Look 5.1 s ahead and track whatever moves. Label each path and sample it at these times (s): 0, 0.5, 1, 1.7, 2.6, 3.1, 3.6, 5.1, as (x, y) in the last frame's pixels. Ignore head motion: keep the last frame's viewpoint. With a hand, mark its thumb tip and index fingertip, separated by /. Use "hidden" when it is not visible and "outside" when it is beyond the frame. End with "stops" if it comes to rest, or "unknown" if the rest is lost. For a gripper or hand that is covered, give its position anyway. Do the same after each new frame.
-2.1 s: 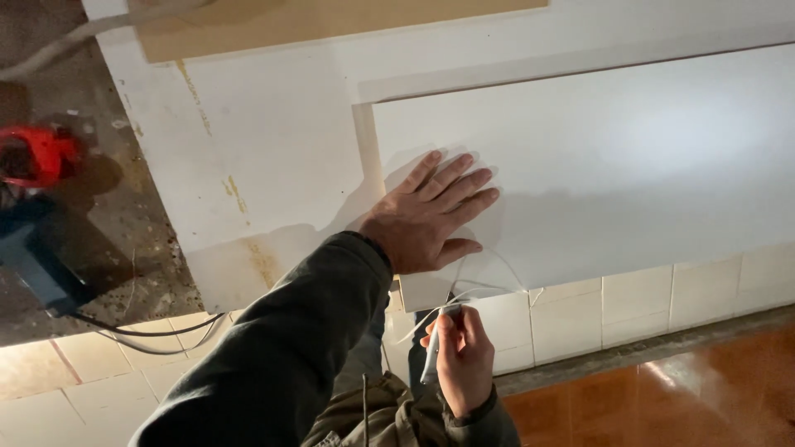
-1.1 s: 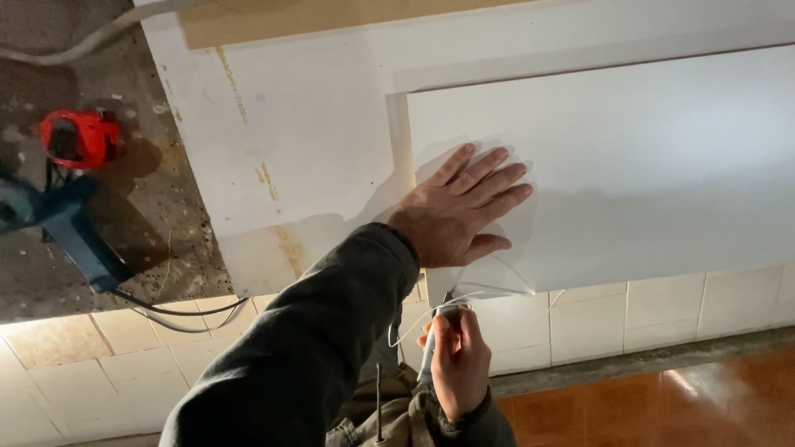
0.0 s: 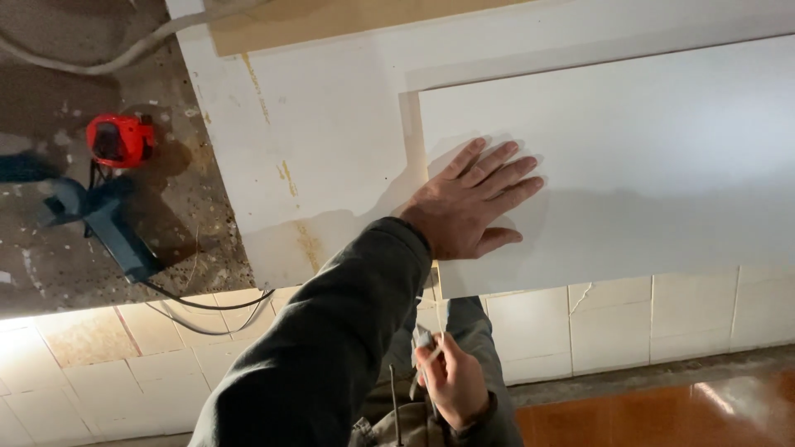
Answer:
white laminated board: (634, 168) (684, 156) (684, 156) (684, 156) (684, 156) (746, 141) outside (406, 343)
gray utility knife: (426, 353) (542, 418) (626, 419) (785, 384) outside hidden hidden (729, 230)
left hand: (518, 242)/(539, 178) (537, 288)/(536, 224) (568, 333)/(553, 278) (728, 301)/(779, 246) outside outside unknown
right hand: (420, 348)/(422, 346) (537, 424)/(551, 422) (622, 430)/(633, 427) (783, 392)/(784, 378) outside unknown

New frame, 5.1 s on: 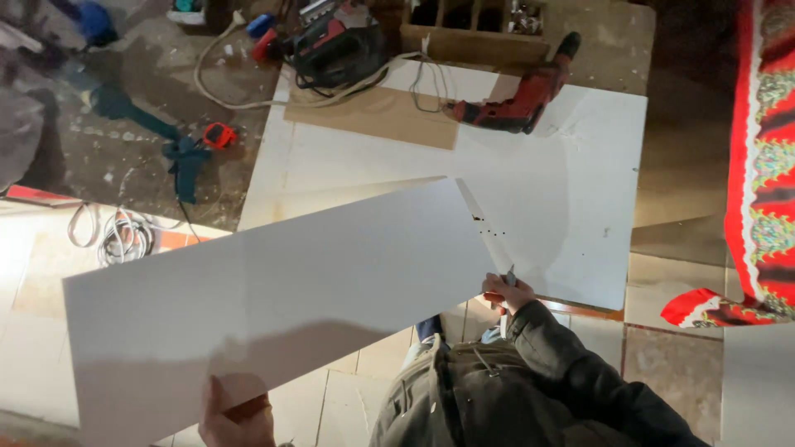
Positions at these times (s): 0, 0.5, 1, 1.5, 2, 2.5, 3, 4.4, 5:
white laminated board: (292, 304) (431, 263) (458, 247) (451, 251) (481, 239) (515, 242) (527, 248) (534, 247) (536, 245)
gray utility knife: (508, 296) (618, 317) (653, 302) (629, 357) (664, 325) (679, 338) (684, 332) (668, 343) (655, 338)
left hand: (208, 381)/(217, 364) (339, 304)/(350, 294) (378, 282)/(393, 280) (443, 295)/(434, 293) (528, 221)/(512, 186) (567, 232)/(557, 195) (576, 232)/(560, 198) stops
right hand: (492, 275)/(491, 279) (597, 303)/(601, 309) (634, 289)/(637, 292) (644, 330)/(628, 331) (666, 321)/(653, 318) (683, 335)/(670, 330) (685, 328)/(673, 324) (662, 337)/(655, 337) (651, 332)/(643, 333)

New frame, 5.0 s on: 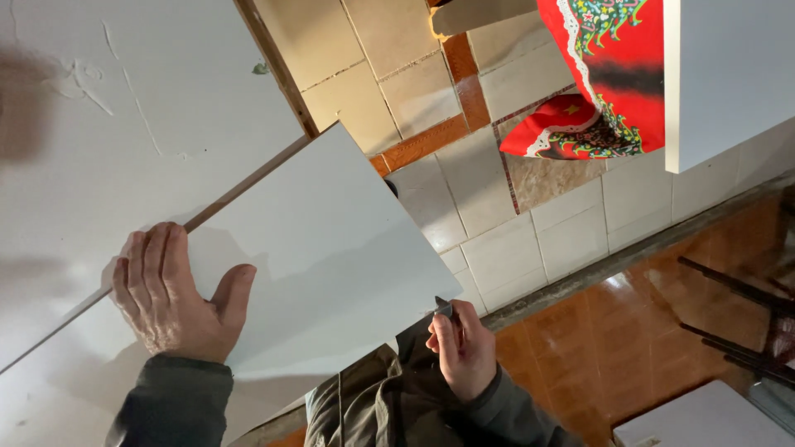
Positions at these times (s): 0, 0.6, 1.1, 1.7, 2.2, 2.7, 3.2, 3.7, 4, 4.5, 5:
white laminated board: (217, 317) (208, 330) (195, 339) (200, 333) (189, 344) (187, 339) (190, 336) (187, 334) (186, 336) (200, 332) (203, 327)
gray utility knife: (451, 320) (435, 333) (404, 351) (425, 332) (364, 368) (432, 327) (403, 344) (422, 332) (425, 331) (499, 305) (474, 301)
right hand: (442, 321)/(438, 313) (423, 331)/(421, 325) (394, 352)/(394, 343) (416, 332)/(416, 324) (362, 367)/(363, 356) (424, 326)/(423, 318) (394, 343)/(395, 333) (412, 331)/(413, 322) (417, 328)/(417, 319) (492, 300)/(489, 292) (473, 299)/(470, 286)

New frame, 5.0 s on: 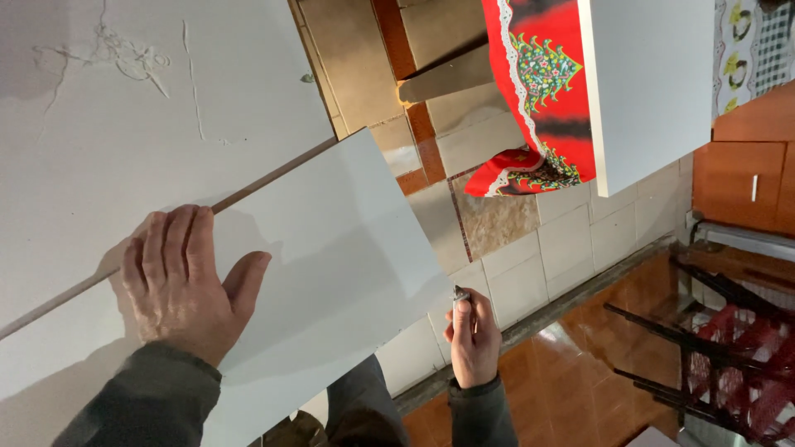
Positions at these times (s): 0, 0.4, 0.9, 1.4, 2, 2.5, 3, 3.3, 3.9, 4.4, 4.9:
white laminated board: (211, 317) (212, 317) (206, 317) (191, 326) (191, 327) (194, 334) (188, 330) (183, 335) (169, 358) (142, 368) (162, 355)
gray utility knife: (463, 305) (463, 306) (451, 312) (411, 341) (375, 363) (350, 385) (318, 404) (283, 426) (401, 347) (358, 377) (289, 430)
right hand: (463, 302)/(458, 294) (461, 301)/(457, 294) (445, 308)/(441, 301) (404, 337)/(400, 333) (367, 362)/(365, 358) (341, 381)/(339, 377) (307, 402)/(306, 394) (275, 429)/(277, 419) (396, 338)/(392, 338) (349, 372)/(345, 370) (278, 423)/(277, 418)

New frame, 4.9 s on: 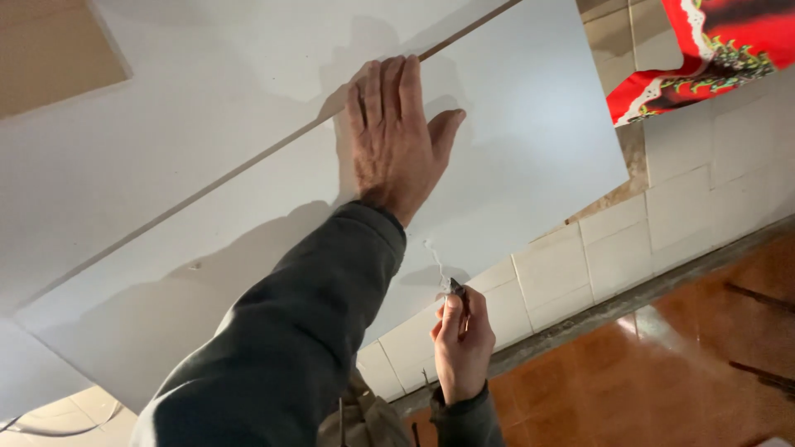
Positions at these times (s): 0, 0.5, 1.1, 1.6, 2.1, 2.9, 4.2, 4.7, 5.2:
white laminated board: (366, 205) (367, 196) (379, 191) (367, 230) (344, 237) (318, 262) (288, 267) (285, 273) (289, 280)
gray utility knife: (461, 304) (427, 323) (368, 365) (372, 356) (344, 378) (256, 429) outside outside outside
left hand: (458, 115)/(409, 60) (459, 114)/(409, 62) (464, 106)/(408, 53) (255, 311)/(248, 245) (236, 324)/(234, 257) (245, 318)/(239, 250) stops
right hand: (452, 296)/(447, 295) (418, 317)/(414, 315) (360, 361)/(364, 347) (363, 354)/(361, 358) (335, 371)/(335, 365) (244, 426)/(250, 417) outside/(222, 438) outside/(210, 446) outside

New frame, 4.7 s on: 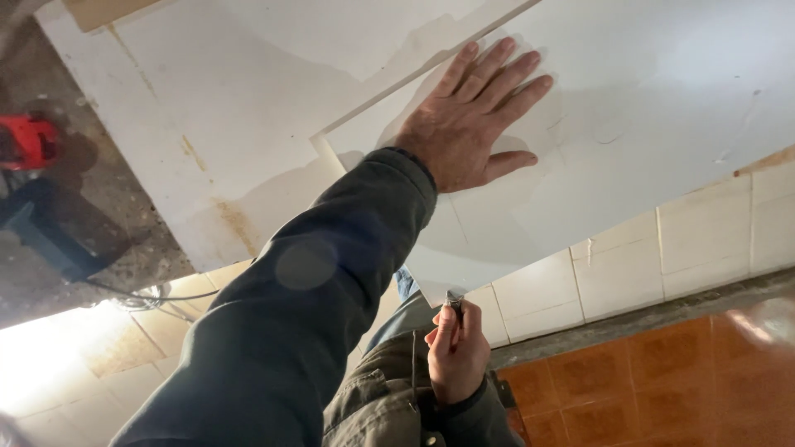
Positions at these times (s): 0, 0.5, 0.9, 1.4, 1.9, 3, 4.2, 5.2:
white laminated board: (615, 97) (612, 109) (603, 112) (595, 117) (618, 122) (632, 84) outside outside
gray utility knife: (456, 315) (447, 317) (443, 323) (426, 329) (420, 330) (487, 322) outside outside
left hand: (533, 160)/(547, 76) (534, 159)/(547, 75) (534, 154)/(546, 73) (531, 152)/(544, 74) (517, 147)/(524, 63) (403, 165)/(392, 129) (750, 77)/outside outside
right hand: (444, 309)/(446, 306) (438, 311)/(438, 306) (435, 309)/(433, 307) (434, 313)/(428, 312) (434, 318)/(429, 314) (493, 297)/(491, 293) outside outside/(780, 199)

